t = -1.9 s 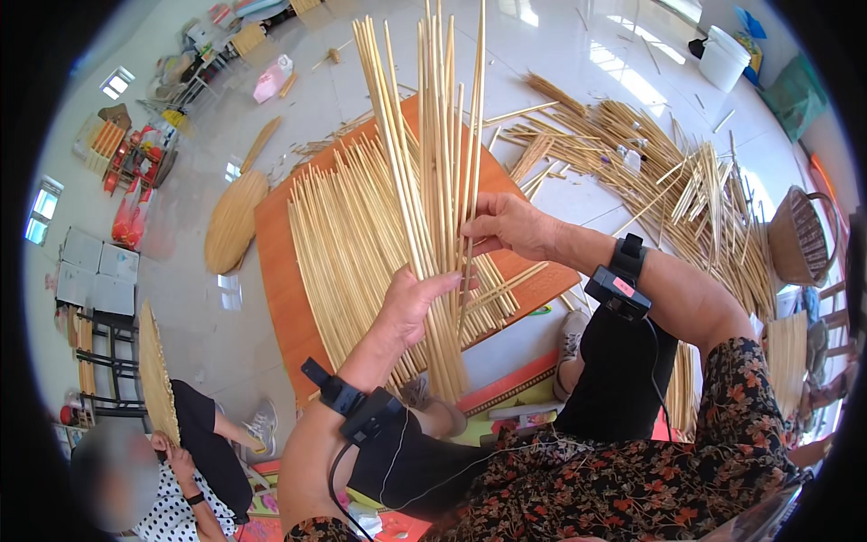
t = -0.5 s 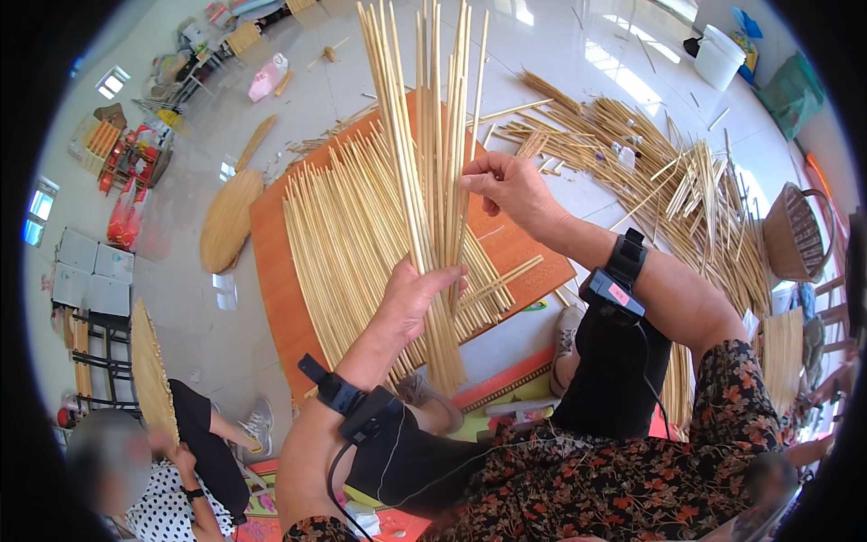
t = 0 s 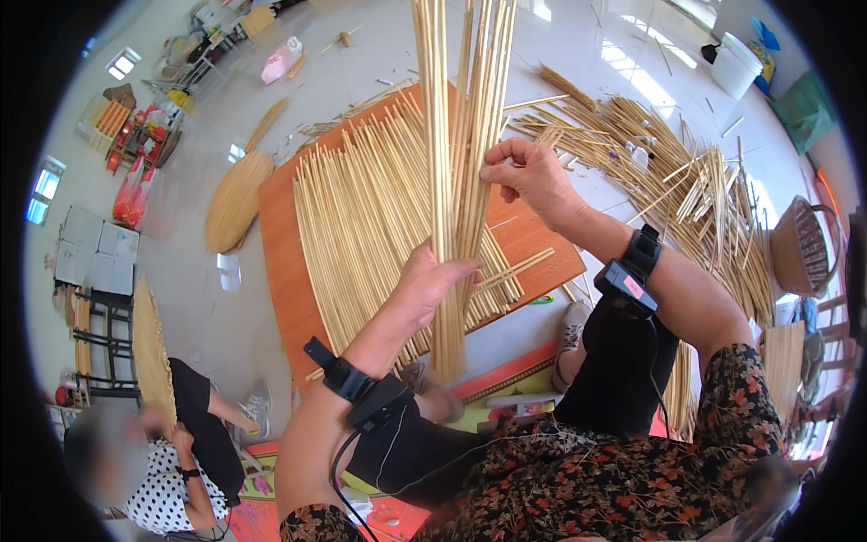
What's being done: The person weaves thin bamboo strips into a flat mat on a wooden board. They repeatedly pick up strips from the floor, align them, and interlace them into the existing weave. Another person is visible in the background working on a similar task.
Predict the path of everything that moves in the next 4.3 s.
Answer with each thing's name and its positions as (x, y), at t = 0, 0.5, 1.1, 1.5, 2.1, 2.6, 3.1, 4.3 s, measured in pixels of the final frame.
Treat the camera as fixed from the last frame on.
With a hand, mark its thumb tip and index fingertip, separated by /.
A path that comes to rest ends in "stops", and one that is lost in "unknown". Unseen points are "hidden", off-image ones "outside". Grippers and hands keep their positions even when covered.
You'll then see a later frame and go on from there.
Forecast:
bundle of long bamboo strips: (457, 176) (445, 191) (424, 184) (361, 185) (282, 212) (286, 224) (360, 201) (232, 254)
single bamboo strip: (493, 135) (500, 155) (501, 160) (551, 136) (490, 179) (616, 138) hidden hidden
left hand: (479, 262)/(476, 251) (466, 264)/(466, 251) (434, 264)/(433, 249) (380, 258)/(376, 245) (324, 235)/(320, 224) (323, 242)/(320, 231) (392, 228)/(397, 222) (262, 248)/(258, 239)
right hand: (483, 173)/(489, 169) (489, 159)/(499, 176) (502, 144)/(507, 163) (621, 121)/(612, 125) (544, 156)/(539, 160) (615, 136)/(621, 134) (528, 256)/(514, 240) (510, 288)/(489, 267)

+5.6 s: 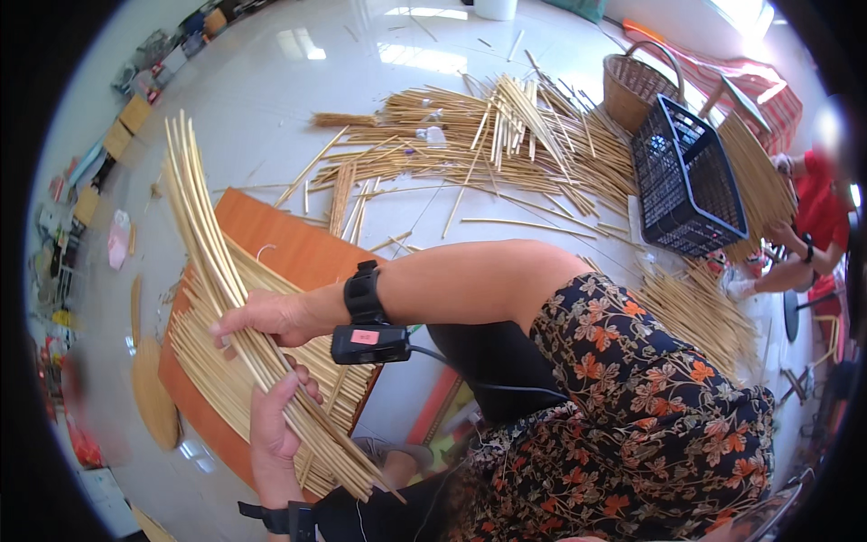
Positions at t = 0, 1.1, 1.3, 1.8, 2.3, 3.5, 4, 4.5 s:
bundle of long bamboo strips: (244, 322) (216, 172) (265, 125) (448, 186) (452, 225) (496, 201) stops
bundle of pale bamboo strips: (522, 119) (522, 119) (522, 119) (522, 119) (522, 119) (522, 119) (522, 119) (530, 97)
left hand: (290, 375)/(288, 361) (190, 128)/(194, 137) (223, 77)/(233, 91) (328, 188)/(331, 183) (336, 227)/(341, 227) (282, 276)/(285, 279) (260, 290)/(262, 293) (264, 290)/(268, 291)
right hand: (213, 329)/(222, 340) (355, 203)/(336, 175) (431, 174)/(417, 140) (511, 246)/(514, 243) (515, 269)/(517, 266) (540, 143)/(550, 125) (537, 115)/(558, 111) (521, 120)/(539, 106)

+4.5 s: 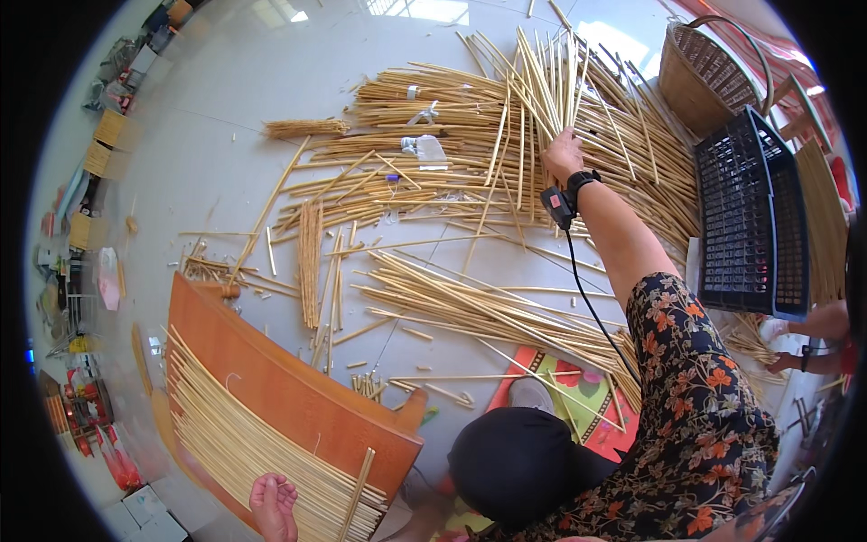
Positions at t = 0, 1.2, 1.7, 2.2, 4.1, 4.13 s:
bundle of pale bamboo strips: (555, 102) (580, 132) (579, 117) (583, 120) (608, 151) (608, 151)
left hand: (270, 480)/(272, 475) (266, 478)/(270, 475) (264, 474)/(270, 471) (262, 438)/(269, 436) (486, 315)/(493, 304) (486, 314)/(493, 302)
right hand: (545, 150)/(572, 129) (615, 222)/(624, 197) (589, 182)/(593, 175) (604, 186)/(601, 185) (540, 291)/(533, 302) (533, 300)/(527, 311)

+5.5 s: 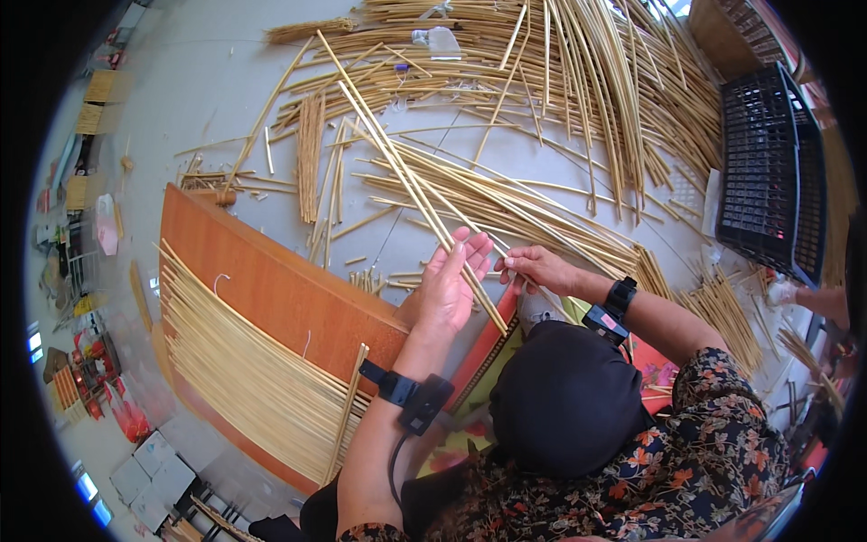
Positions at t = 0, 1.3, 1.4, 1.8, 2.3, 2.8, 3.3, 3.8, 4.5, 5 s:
bundle of pale bamboo strips: (607, 95) (607, 95) (607, 95) (607, 95) (609, 47) (594, 37) (626, 33) (761, 125) (683, 320) (633, 339)
pair of bamboo strips: (417, 196) (336, 205) (338, 205) (337, 202) (337, 202) (339, 201) (340, 203) (286, 185) (214, 283) (251, 301)
left hand: (461, 245)/(464, 231) (391, 260)/(401, 239) (392, 262)/(401, 241) (391, 265)/(401, 244) (392, 267)/(401, 246) (392, 267)/(402, 246) (393, 262)/(403, 243) (346, 247)/(358, 226) (279, 342)/(286, 317) (305, 347)/(309, 323)
right hand: (507, 261)/(499, 274) (585, 151)/(582, 143) (621, 116)/(621, 112) (618, 113)/(638, 107) (574, 113)/(622, 91) (586, 102)/(606, 88) (632, 94)/(640, 92) (729, 200)/(732, 192) (660, 383)/(667, 376) (647, 383)/(653, 378)

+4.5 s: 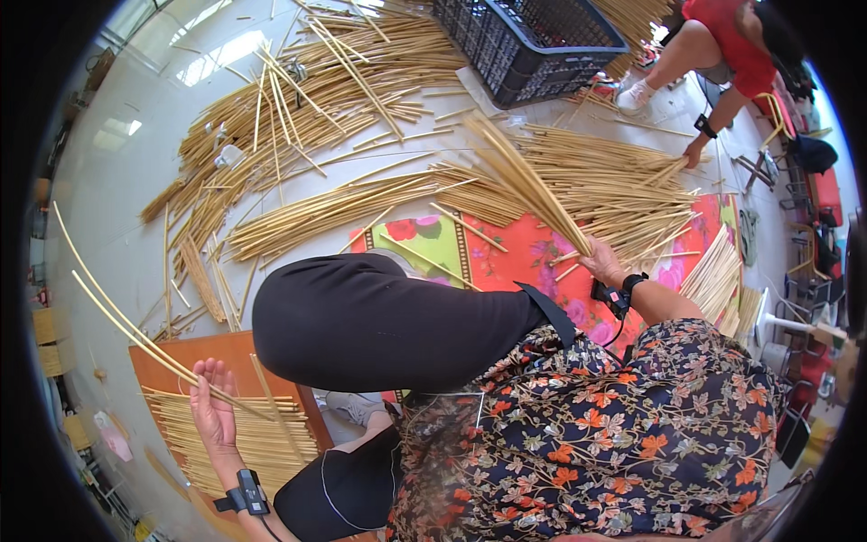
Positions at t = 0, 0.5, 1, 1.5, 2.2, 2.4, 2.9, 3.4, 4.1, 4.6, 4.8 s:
bundle of pale bamboo strips: (535, 192) (528, 249) (516, 241) (508, 250) (493, 235) (493, 235) (493, 235) (493, 235) (493, 235) (493, 235) hidden
pair of bamboo strips: (152, 347) (181, 361) (200, 378) (206, 386) (196, 388) (189, 389) (175, 381) (172, 380) (174, 377) (174, 381) (194, 376)
left hand: (202, 378)/(202, 362) (230, 388)/(229, 372) (243, 400)/(241, 386) (247, 403)/(245, 389) (246, 402)/(244, 390) (247, 403)/(246, 392) (244, 400)/(245, 391) (240, 397)/(242, 387) (237, 396)/(240, 387) (235, 397)/(239, 388) (235, 389)/(239, 377)
right hand: (579, 259)/(581, 248) (583, 273)/(584, 264) (573, 268)/(575, 253) (544, 262)/(549, 240) (427, 189)/(430, 180) (329, 151)/(339, 148) (269, 135)/(288, 132) (293, 135)/(301, 135) (287, 113)/(292, 105) (274, 102)/(282, 100) (297, 95)/(298, 93)

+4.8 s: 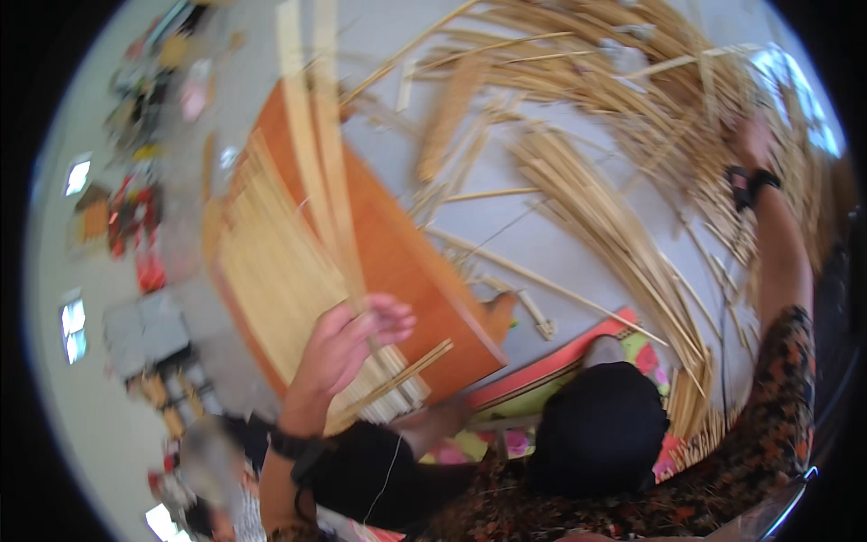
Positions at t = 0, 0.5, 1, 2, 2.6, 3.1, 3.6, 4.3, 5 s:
pair of bamboo strips: (332, 217) (464, 210) (213, 415) (212, 464) (222, 467) (215, 463) stops
few thin bamboo strips: (711, 85) (707, 90) (688, 152) (307, 437) (316, 440) stops
left hand: (371, 313)/(392, 298) (424, 351)/(445, 342) (253, 443)/(257, 419) (225, 466)/(219, 448) (224, 469)/(216, 450) (222, 465)/(215, 446) stops
right hand: (743, 121)/(744, 119) (759, 142)/(760, 133) (702, 129)/(691, 114) (361, 355)/(362, 344) (399, 301)/(398, 288) (424, 297)/(420, 287) (432, 306)/(426, 301) (443, 307)/(435, 292) (445, 313)/(443, 303)

